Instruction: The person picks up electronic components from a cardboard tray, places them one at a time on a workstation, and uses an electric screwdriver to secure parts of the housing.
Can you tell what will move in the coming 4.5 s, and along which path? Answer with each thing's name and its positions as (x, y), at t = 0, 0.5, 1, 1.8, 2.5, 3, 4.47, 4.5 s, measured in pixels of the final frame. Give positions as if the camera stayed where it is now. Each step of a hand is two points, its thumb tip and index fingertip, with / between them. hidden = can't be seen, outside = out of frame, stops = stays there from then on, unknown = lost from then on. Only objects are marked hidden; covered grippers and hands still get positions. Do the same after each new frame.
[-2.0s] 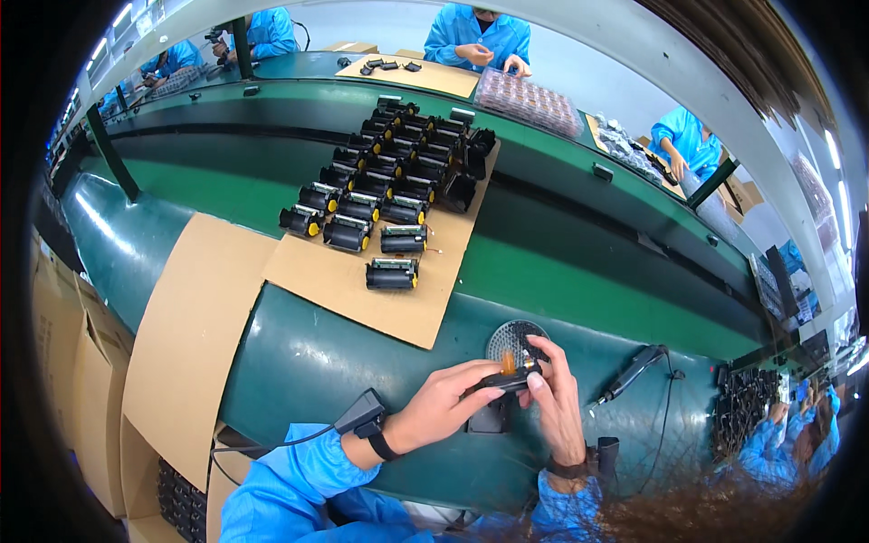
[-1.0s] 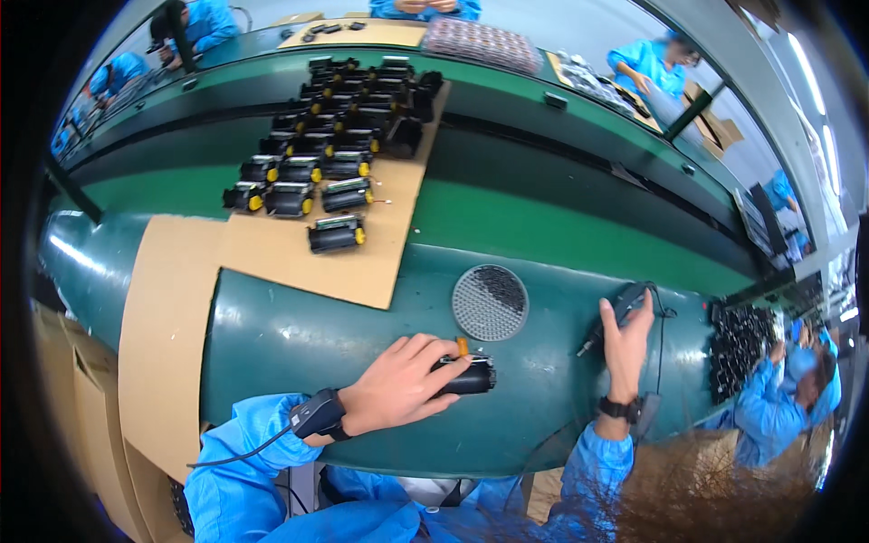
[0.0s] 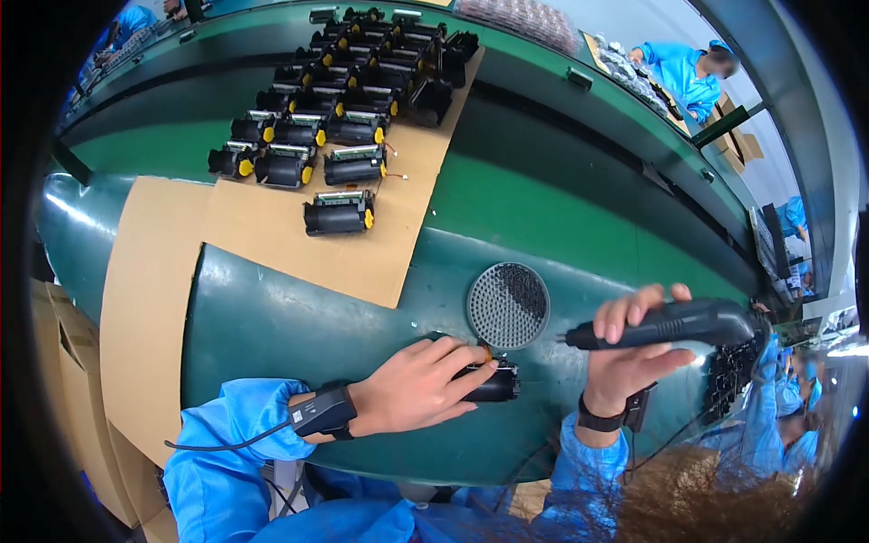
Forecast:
black electric screwdriver: (661, 326) (593, 279) (538, 257) (596, 312) (579, 391) (568, 389) (589, 309) (588, 309)
right hand: (699, 356)/(679, 279) (679, 338)/(608, 251) (632, 312)/(559, 242) (700, 367)/(641, 278) (646, 455)/(601, 378) (635, 450)/(588, 374) (669, 350)/(615, 279) (669, 350)/(614, 279)

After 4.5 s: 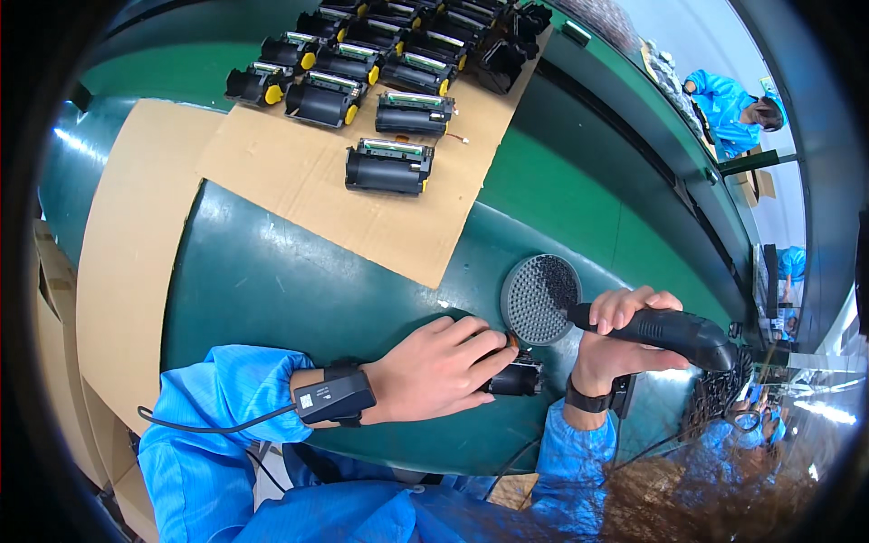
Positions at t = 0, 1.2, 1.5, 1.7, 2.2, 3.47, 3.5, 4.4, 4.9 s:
black electric screwdriver: (652, 330) (653, 327) (654, 324) (654, 327) (607, 409) (607, 415) (608, 412) (666, 357) (656, 385)
left hand: (485, 395)/(514, 348) (485, 397)/(513, 348) (486, 396)/(514, 347) (484, 396)/(510, 345) (486, 393)/(504, 339) (484, 393)/(505, 341) (483, 393)/(505, 341) (480, 385)/(497, 344) (480, 383)/(494, 343)
right hand: (691, 374)/(654, 295) (692, 369)/(651, 297) (690, 364)/(647, 293) (688, 369)/(649, 294) (650, 475)/(616, 392) (622, 467)/(583, 382) (618, 467)/(579, 381) (715, 390)/(689, 315) (708, 420)/(650, 351)

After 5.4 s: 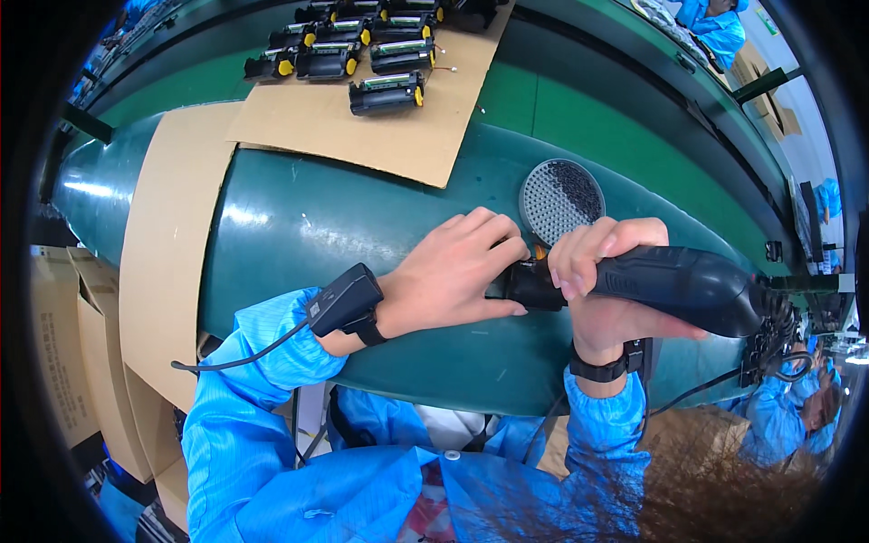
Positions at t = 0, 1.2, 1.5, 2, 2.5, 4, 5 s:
black printer mechanism with orange ribbon cable: (534, 284) (542, 283) (542, 283) (535, 286) (541, 280) (133, 132) (157, 121)
black electric screwdriver: (656, 281) (644, 251) (642, 248) (631, 267) (673, 252) hidden hidden
left hand: (512, 304)/(514, 254) (514, 304)/(516, 252) (514, 305)/(516, 256) (513, 307)/(520, 254) (515, 301)/(517, 251) (143, 130)/(125, 116) (166, 111)/(146, 92)
right hand: (711, 355)/(618, 242) (741, 302)/(622, 209) (731, 296)/(623, 203) (688, 344)/(576, 237) (740, 304)/(644, 210) (735, 252)/(689, 221) (731, 271)/(685, 232)

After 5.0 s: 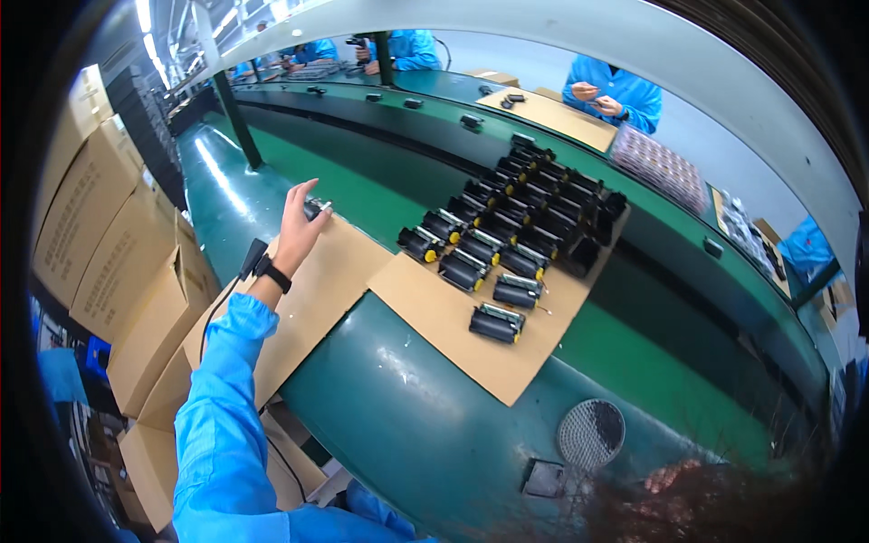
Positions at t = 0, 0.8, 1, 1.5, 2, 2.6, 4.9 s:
black electric screwdriver: hidden hidden hidden hidden (674, 477) (672, 491) (690, 502)
round gray perforated screw tray: (591, 433) (608, 433) (603, 418) (602, 406) (601, 395) (596, 405) (618, 415)
left hand: (326, 209)/(316, 178) (583, 469)/(615, 410) (591, 459)/(620, 399) (588, 434)/(624, 380) (597, 422)/(624, 368) (588, 429)/(623, 380) (607, 439)/(646, 394)
right hand: (718, 495)/(689, 463) (691, 503)/(671, 461) (701, 484)/(667, 447) (701, 476)/(667, 447) (691, 500)/(661, 452) (682, 514)/(658, 460) (706, 526)/(680, 474)

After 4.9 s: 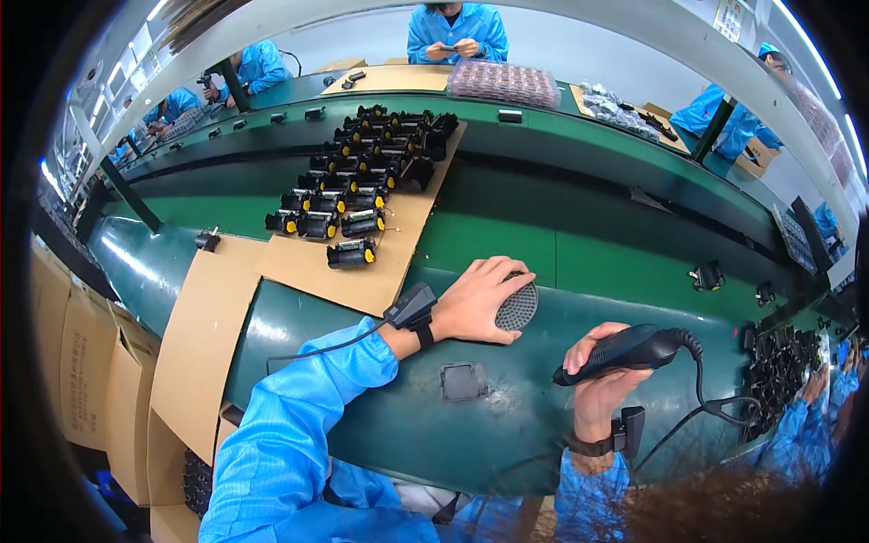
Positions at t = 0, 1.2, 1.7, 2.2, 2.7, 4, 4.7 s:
black printer mechanism with orange ribbon cable: (350, 254) (350, 254) (350, 254) (354, 264) (473, 386) (475, 389) (481, 390)
black electric screwdriver: (621, 353) (606, 351) (613, 351) (611, 349) (613, 350) (585, 341) (544, 377)
round gray perforated screw tray: (508, 300) (509, 323) stops
left hand: (513, 329)/(531, 272) (450, 413)/(468, 369) (447, 399)/(470, 346) (350, 285)/(344, 277) (461, 409)/(481, 370) stops
right hand: (654, 371)/(595, 330) (644, 363)/(592, 325) (657, 360)/(605, 326) (650, 364)/(599, 326) (657, 362)/(600, 327) (638, 371)/(574, 319) (586, 409)/(551, 362)

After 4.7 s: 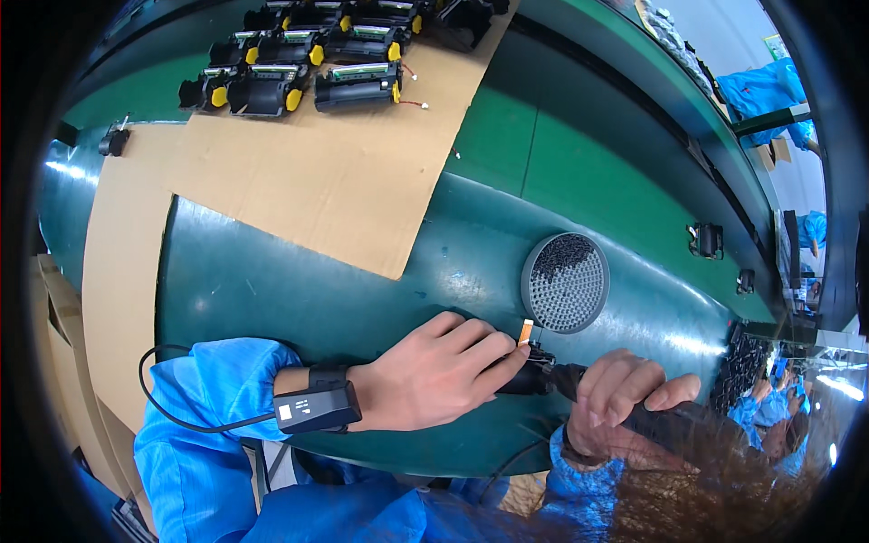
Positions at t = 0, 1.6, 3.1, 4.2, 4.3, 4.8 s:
black printer mechanism with orange ribbon cable: (521, 372) hidden (519, 373) (518, 380) (510, 382) (353, 330)
black electric screwdriver: (641, 411) (672, 355) (627, 425) hidden hidden hidden
right hand: (684, 471)/(655, 397) (721, 406)/(678, 324) (661, 487)/(623, 407) (733, 399)/(712, 346) (727, 393)/(710, 343) (710, 331)/(670, 289)

